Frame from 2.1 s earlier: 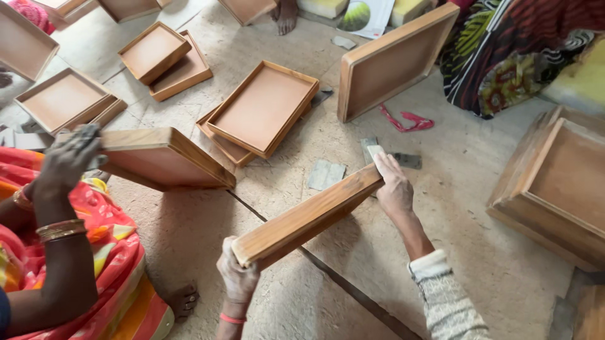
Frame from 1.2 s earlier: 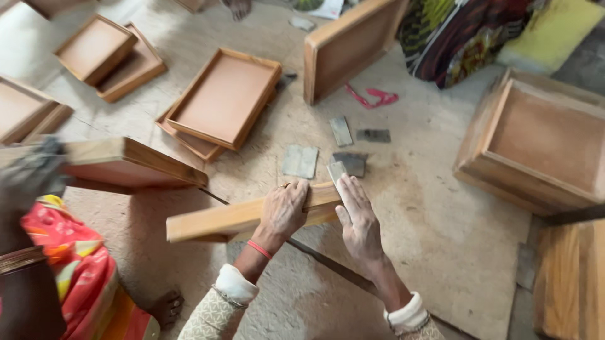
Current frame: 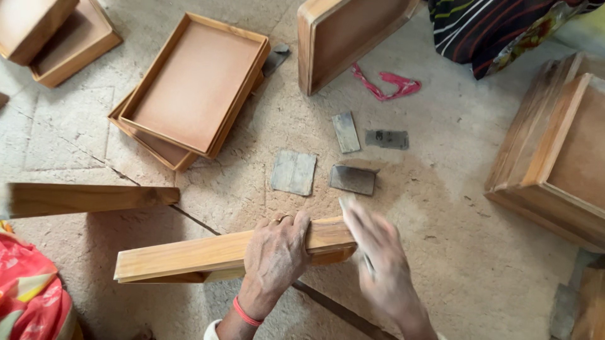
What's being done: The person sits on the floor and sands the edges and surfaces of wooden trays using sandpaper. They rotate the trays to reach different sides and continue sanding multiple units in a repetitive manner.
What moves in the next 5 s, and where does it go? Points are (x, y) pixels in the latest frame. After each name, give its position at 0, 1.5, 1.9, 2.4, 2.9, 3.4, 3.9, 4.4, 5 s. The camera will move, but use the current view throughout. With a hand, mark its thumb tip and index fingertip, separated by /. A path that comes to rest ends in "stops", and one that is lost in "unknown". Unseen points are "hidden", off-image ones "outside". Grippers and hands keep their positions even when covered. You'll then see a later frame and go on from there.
wooden tray: (232, 257) (252, 236) stops
folded grey sandpaper piece: (350, 210) (362, 225) (368, 239) (374, 225) (361, 200) (359, 196) (367, 217) (364, 218) (341, 186)
left hand: (303, 239)/(304, 212) (320, 221)/(318, 209) (320, 216)/(318, 209) (320, 217)/(318, 209) (319, 213)/(318, 206) (321, 214)/(319, 206) (322, 214)/(318, 205) (322, 214)/(318, 203) (319, 214)/(313, 175)
right hand: (363, 237)/(346, 210) (374, 246)/(359, 206) (379, 242)/(366, 201) (378, 243)/(376, 201) (371, 230)/(357, 194) (368, 232)/(355, 193) (374, 254)/(363, 210) (370, 257)/(359, 215) (342, 229)/(333, 192)

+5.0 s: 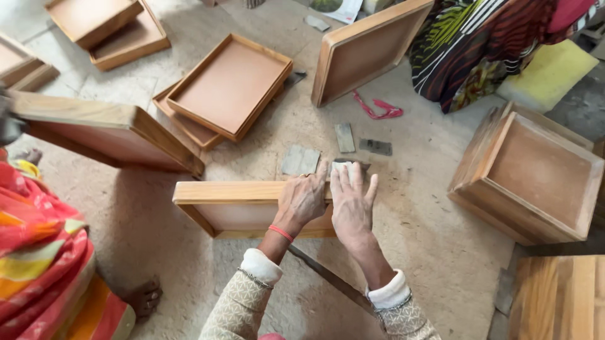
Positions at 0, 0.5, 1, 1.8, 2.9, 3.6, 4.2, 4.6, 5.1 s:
wooden tray: (266, 207) (266, 208) (267, 206) (262, 207) (323, 197) (313, 198) (308, 200) (319, 198) (318, 193)
folded grey sandpaper piece: (344, 172) (351, 177) (361, 217) (366, 195) (349, 176) (372, 162) (380, 161) (341, 173) (364, 167)
left hand: (323, 197)/(322, 164) (320, 200)/(323, 167) (322, 197)/(322, 188) (319, 203)/(321, 185) (337, 199)/(329, 186) (313, 196)/(310, 186) (305, 207)/(298, 190) (324, 197)/(318, 186) (323, 189)/(316, 183)
right hand: (342, 207)/(338, 176) (355, 206)/(348, 175) (365, 216)/(364, 182) (370, 222)/(373, 177) (351, 232)/(352, 193) (377, 197)/(371, 161) (381, 195)/(386, 158) (355, 220)/(346, 184) (372, 214)/(367, 177)

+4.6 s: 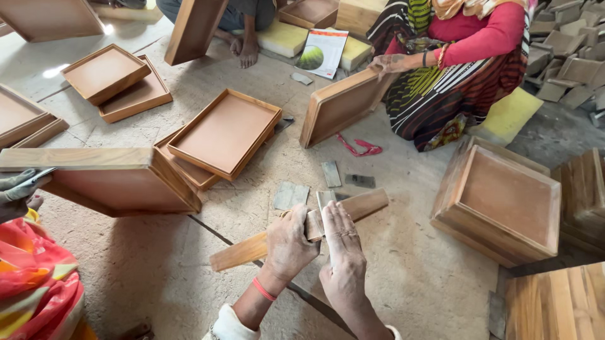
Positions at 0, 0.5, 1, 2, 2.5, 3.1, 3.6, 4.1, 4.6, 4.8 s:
wooden tray: (308, 227) (307, 222) (307, 224) (294, 232) (300, 228) stops
folded grey sandpaper piece: (326, 202) (347, 198) (367, 199) (331, 189) (329, 180) (338, 206) (335, 196) (338, 181) (339, 182) (336, 199)
left hand: (313, 226)/(307, 216) (312, 219)/(305, 213) (312, 221)/(305, 219) (332, 220)/(321, 210) (339, 226)/(331, 195) (341, 214)/(327, 201) (341, 216)/(328, 203) (345, 218)/(336, 206) (343, 217)/(333, 205) (338, 215)/(324, 204)
right hand: (343, 246)/(331, 211) (359, 242)/(350, 205) (380, 235)/(370, 196) (322, 227)/(334, 186) (311, 235)/(326, 190) (322, 248)/(336, 203) (325, 240)/(334, 199) (321, 227)/(330, 191) (326, 233)/(337, 196) (323, 246)/(335, 208)

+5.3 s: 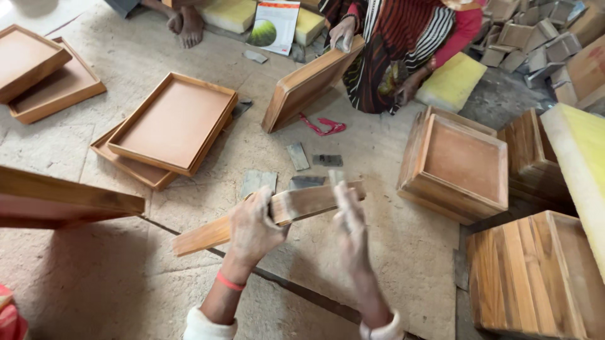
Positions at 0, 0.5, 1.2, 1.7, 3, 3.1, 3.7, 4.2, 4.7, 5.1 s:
wooden tray: (276, 212) (277, 212) (276, 214) (282, 209) (281, 194) (281, 194) (284, 191) stops
folded grey sandpaper piece: (337, 181) (337, 188) (350, 177) (351, 188) (360, 180) (357, 173) (355, 153) (354, 151) (353, 152) (359, 157)
left hand: (289, 209)/(273, 203) (284, 213)/(272, 206) (278, 216)/(263, 213) (239, 214)/(217, 180) (322, 202)/(309, 185) (318, 199)/(311, 181) (325, 190)/(312, 179) stops
right hand: (343, 213)/(341, 189) (337, 218)/(336, 193) (359, 190)/(354, 179) (350, 215)/(356, 192) (347, 210)/(358, 179) (350, 201)/(358, 172) (347, 179)/(354, 154) (352, 176)/(358, 150) (350, 180)/(356, 154) (351, 184)/(358, 158)

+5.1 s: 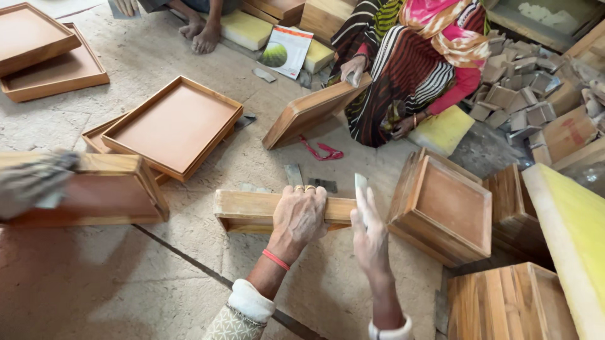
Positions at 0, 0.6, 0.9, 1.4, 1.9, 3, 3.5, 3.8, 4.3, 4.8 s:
folded grey sandpaper piece: (361, 187) (363, 198) (357, 186) (357, 184) (361, 191) (357, 190) (357, 194) (357, 194) (355, 192) (313, 285)
right hand: (351, 212)/(360, 188) (354, 229)/(362, 204) (351, 214)/(355, 190) (352, 208)/(359, 184) (352, 213)/(360, 191) (350, 218)/(359, 191) (349, 223)/(358, 198) (349, 221)/(357, 196) (348, 217)/(356, 191) (318, 288)/(317, 272)

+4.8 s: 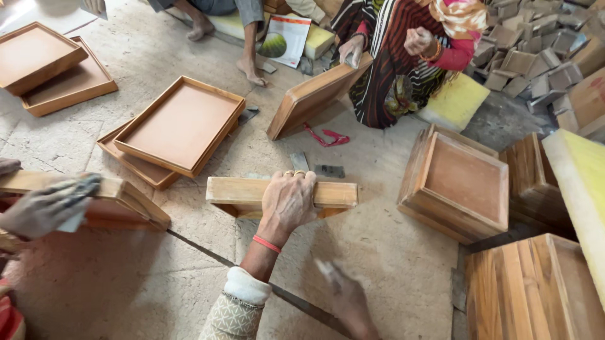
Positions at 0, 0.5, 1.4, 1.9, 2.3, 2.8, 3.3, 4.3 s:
wooden tray: (282, 197) (281, 198) (280, 187) (286, 183) (286, 182) (287, 182) (291, 183) (281, 189)
folded grey sandpaper piece: (325, 270) (346, 179) hidden hidden hidden hidden hidden hidden
left hand: (320, 205)/(306, 190) (317, 206)/(307, 188) (322, 186)/(313, 174) (322, 172)/(316, 165) (323, 175)/(316, 163) (323, 171)/(316, 162) (335, 175)/(327, 136) (224, 151)/(200, 140)
right hand: (330, 272)/(329, 257) (329, 214)/(340, 185) (324, 125)/(334, 137) (328, 117)/(339, 130) (329, 116)/(339, 129) (328, 115)/(339, 128) (333, 117)/(344, 129) (318, 130)/(330, 139)

